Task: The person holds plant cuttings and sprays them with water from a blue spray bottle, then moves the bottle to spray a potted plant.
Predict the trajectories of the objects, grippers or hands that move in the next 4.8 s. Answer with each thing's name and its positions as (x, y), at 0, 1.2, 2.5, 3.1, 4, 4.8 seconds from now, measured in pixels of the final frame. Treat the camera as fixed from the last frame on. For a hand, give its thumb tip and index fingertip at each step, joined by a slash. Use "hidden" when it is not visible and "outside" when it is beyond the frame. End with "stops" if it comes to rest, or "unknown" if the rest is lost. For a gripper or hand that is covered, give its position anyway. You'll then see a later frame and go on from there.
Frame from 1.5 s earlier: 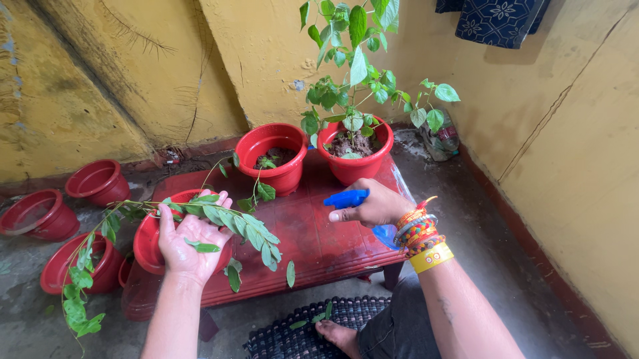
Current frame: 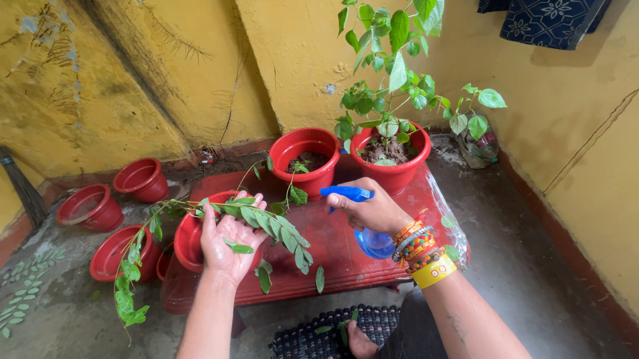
blue spray bottle: (367, 221) (354, 221) (370, 222) (378, 221) stops
right hand: (328, 199)/(332, 213) (315, 200)/(321, 213) (330, 206)/(333, 211) (338, 212)/(341, 212) (344, 212)/(342, 203) (342, 212)/(353, 214)

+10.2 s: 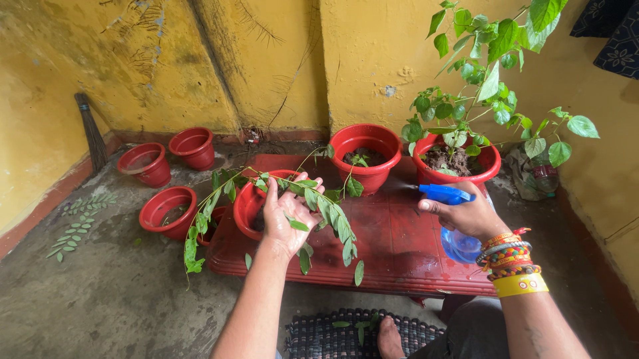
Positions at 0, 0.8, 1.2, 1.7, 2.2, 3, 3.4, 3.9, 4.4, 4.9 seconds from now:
blue spray bottle: (456, 224) (456, 221) (450, 219) (444, 216) (441, 220) (433, 218) (426, 217) (391, 206) (391, 120) (383, 86)
thin leafy plant stems: (290, 185) (290, 185) (288, 185) (284, 186) (271, 194) (244, 198) (237, 186) (238, 166) (247, 167) (256, 174)
left hand: (268, 178)/(307, 173) (267, 178)/(307, 172) (268, 178)/(307, 174) (303, 182)/(313, 190) (290, 181)/(302, 196) (166, 185)/(180, 200) (151, 150)/(168, 151) (132, 97)/(194, 112) (161, 65)/(218, 91) (168, 59)/(208, 85)
right hand: (421, 205)/(427, 208) (420, 205)/(426, 207) (416, 202)/(418, 201) (408, 197)/(415, 199) (402, 200)/(407, 198) (395, 203)/(398, 200) (387, 204)/(391, 200) (349, 189)/(351, 188) (334, 73)/(342, 104) (317, 26)/(332, 70)

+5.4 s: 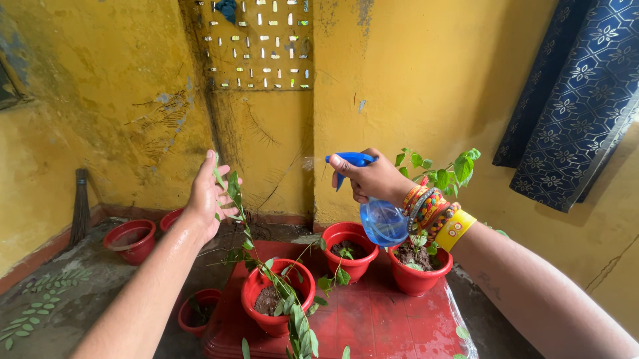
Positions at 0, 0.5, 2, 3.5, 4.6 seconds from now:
blue spray bottle: (373, 200) (375, 202) (390, 203) (365, 209) (354, 222)
left hand: (210, 153)/(226, 170) (209, 152)/(226, 168) (225, 149)/(240, 167) (246, 151)/(260, 165) (246, 170)/(265, 164)
right hand: (330, 160)/(341, 186) (331, 162)/(340, 189) (343, 165)/(350, 192) (318, 166)/(329, 195) (308, 183)/(319, 205)

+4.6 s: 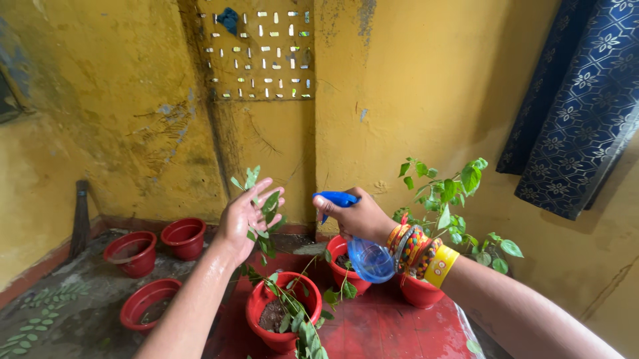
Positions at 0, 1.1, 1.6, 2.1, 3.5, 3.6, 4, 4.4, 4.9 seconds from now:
blue spray bottle: (360, 239) (343, 257) (344, 260) (343, 263) (329, 270) (329, 271) (329, 271) (339, 277) (361, 289)
thin leafy plant stems: (262, 276) (258, 276) (258, 275) (256, 276) (258, 275) (258, 275) (256, 274) (259, 292) (259, 292)
left hand: (253, 187)/(270, 179) (265, 208)/(263, 189) (251, 205)/(253, 198) (241, 202)/(242, 198) (229, 195)/(237, 200) (228, 194)/(237, 200) (231, 196)/(236, 200) (223, 211)/(200, 250) (174, 250)/(117, 278)
right hand: (315, 201)/(325, 222) (295, 238)/(303, 230) (295, 247)/(301, 230) (296, 250)/(305, 236) (285, 252)/(301, 247) (285, 252)/(297, 246) (283, 252)/(294, 237) (292, 256)/(304, 245) (314, 267)/(334, 262)

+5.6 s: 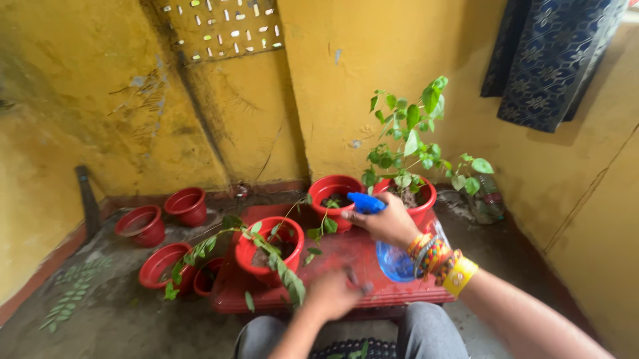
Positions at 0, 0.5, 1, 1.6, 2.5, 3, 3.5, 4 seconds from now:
blue spray bottle: (387, 241) (406, 256) (416, 264) (411, 245) (411, 218) (429, 214) (445, 220) (434, 222)
left hand: (370, 289)/(349, 287) (345, 258)/(358, 258) (364, 314)/(373, 292) (389, 278)/(404, 255) (424, 248)/(411, 215) (439, 243)/(420, 205) (422, 221)/(423, 204) (415, 195)/(416, 182)
right hand: (343, 214)/(362, 210) (369, 225)/(381, 222) (381, 230)/(392, 232) (385, 213)/(395, 219) (389, 208)/(395, 192) (410, 207)/(416, 187) (431, 206)/(435, 191) (420, 209)/(426, 196)

